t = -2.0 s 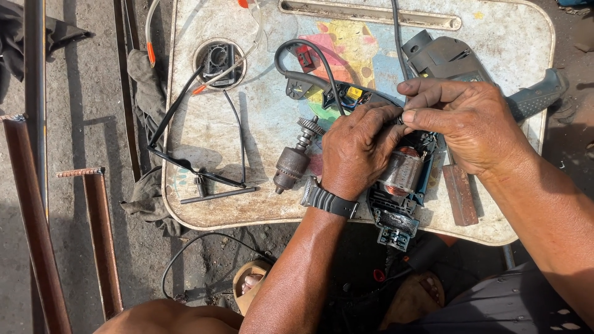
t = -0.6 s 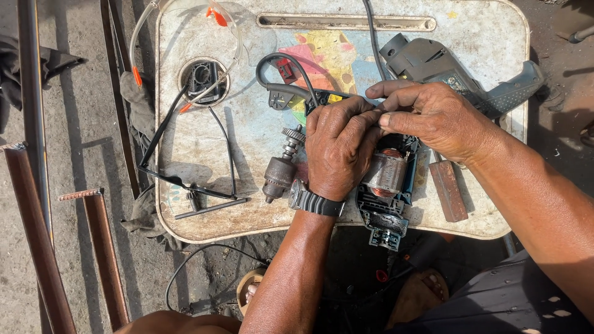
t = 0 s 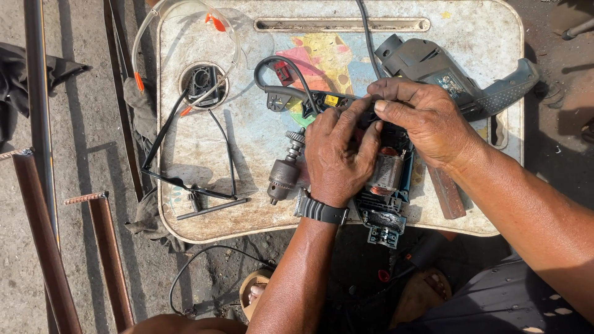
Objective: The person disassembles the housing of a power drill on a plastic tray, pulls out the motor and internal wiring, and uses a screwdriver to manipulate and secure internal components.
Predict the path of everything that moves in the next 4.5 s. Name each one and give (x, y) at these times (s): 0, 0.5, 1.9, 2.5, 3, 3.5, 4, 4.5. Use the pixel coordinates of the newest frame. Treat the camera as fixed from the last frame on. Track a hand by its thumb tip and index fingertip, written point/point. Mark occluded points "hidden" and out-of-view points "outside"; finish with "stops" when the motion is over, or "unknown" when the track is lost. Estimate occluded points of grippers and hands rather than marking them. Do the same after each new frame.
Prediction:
small black wired brush holder: (372, 106) (373, 102) (364, 113) (362, 114) (366, 115) (366, 111) stops
left hand: (381, 120)/(369, 98) (376, 113)/(372, 90) (368, 120)/(364, 100) (364, 121)/(363, 106) (370, 118)/(370, 103) (365, 116)/(366, 102) (365, 120)/(364, 100) (371, 118)/(369, 100)
right hand: (379, 102)/(373, 98) (380, 105)/(377, 97) (374, 114)/(372, 102) stops

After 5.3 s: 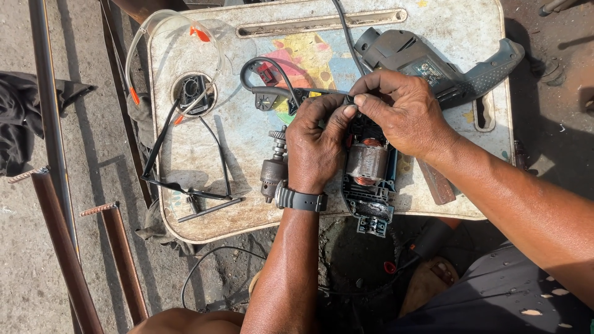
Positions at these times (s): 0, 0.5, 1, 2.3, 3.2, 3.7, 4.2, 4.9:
metal drill chuck with gear: (274, 168) (274, 168) (274, 168) (274, 168) (274, 168) (298, 169) (322, 169) (291, 155)
small black wired brush holder: (350, 100) (359, 106) hidden (372, 106) (372, 104) (367, 121) stops
left hand: (354, 105)/(346, 98) (357, 103)/(350, 106) (360, 106)/(353, 109) (320, 131)/(325, 119) (352, 138)/(341, 125) (359, 122)/(365, 132) (336, 143)/(315, 135) (303, 160)/(283, 122)
right hand: (357, 98)/(354, 92) (360, 109)/(351, 98) (359, 106)/(356, 100) (378, 116)/(370, 94) (378, 112)/(371, 95) (379, 126)/(369, 112) (375, 122)/(370, 108) (373, 123)/(366, 104)

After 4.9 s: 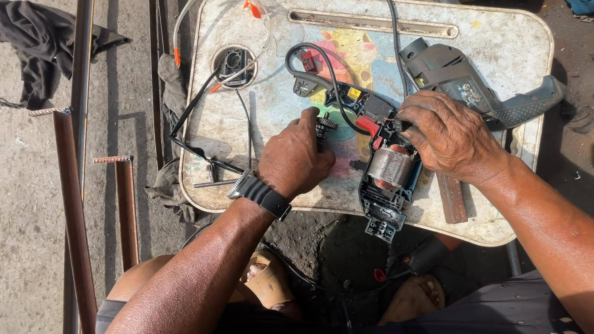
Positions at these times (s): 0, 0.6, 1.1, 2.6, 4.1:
metal drill chuck with gear: (316, 147) (259, 101) (274, 107) stops
left hand: (326, 154)/(314, 113) (323, 101)/(323, 98) (385, 127)/(389, 136) (390, 131)/(393, 134) (393, 133)/(391, 128)
right hand: (403, 132)/(402, 112) (401, 133)/(398, 117) (396, 135)/(389, 125) (403, 130)/(399, 121) (393, 132)/(402, 117)

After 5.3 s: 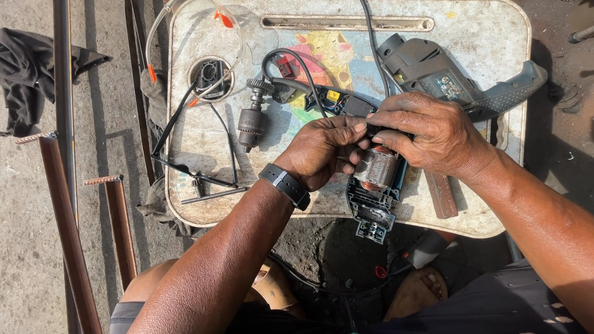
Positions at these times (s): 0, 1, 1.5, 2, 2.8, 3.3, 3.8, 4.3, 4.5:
small black wired brush holder: (369, 126) (375, 126) (378, 113) (382, 116) (372, 130) stops
left hand: (363, 128)/(368, 130) (371, 125)/(366, 123) (364, 122)/(381, 114) (358, 139)/(384, 123) (353, 150)/(372, 131) (362, 141)/(372, 127) (361, 155)/(367, 138) (353, 172)/(363, 130) (354, 165)/(367, 126)
right hand: (373, 133)/(371, 121) (376, 125)/(379, 121) (385, 118)/(384, 99) (392, 120)/(388, 108) (382, 131)/(378, 127) (380, 136)/(376, 130) (382, 132)/(374, 127) stops

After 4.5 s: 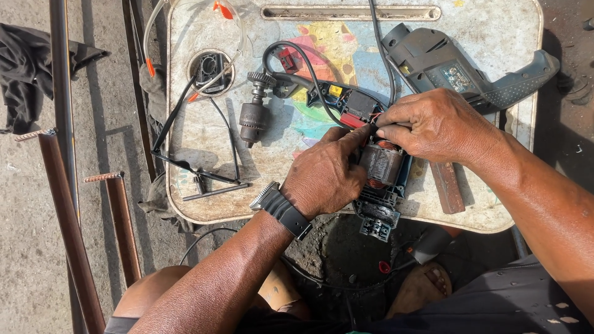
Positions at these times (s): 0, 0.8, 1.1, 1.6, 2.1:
left hand: (359, 164)/(371, 123) (364, 131)/(364, 128) (364, 133)/(364, 136) (366, 131)/(364, 136) (363, 130)/(360, 132)
right hand: (383, 131)/(379, 122) (380, 123)/(377, 126) (397, 113)/(392, 104) (397, 113)/(392, 111) (396, 104)/(391, 110)

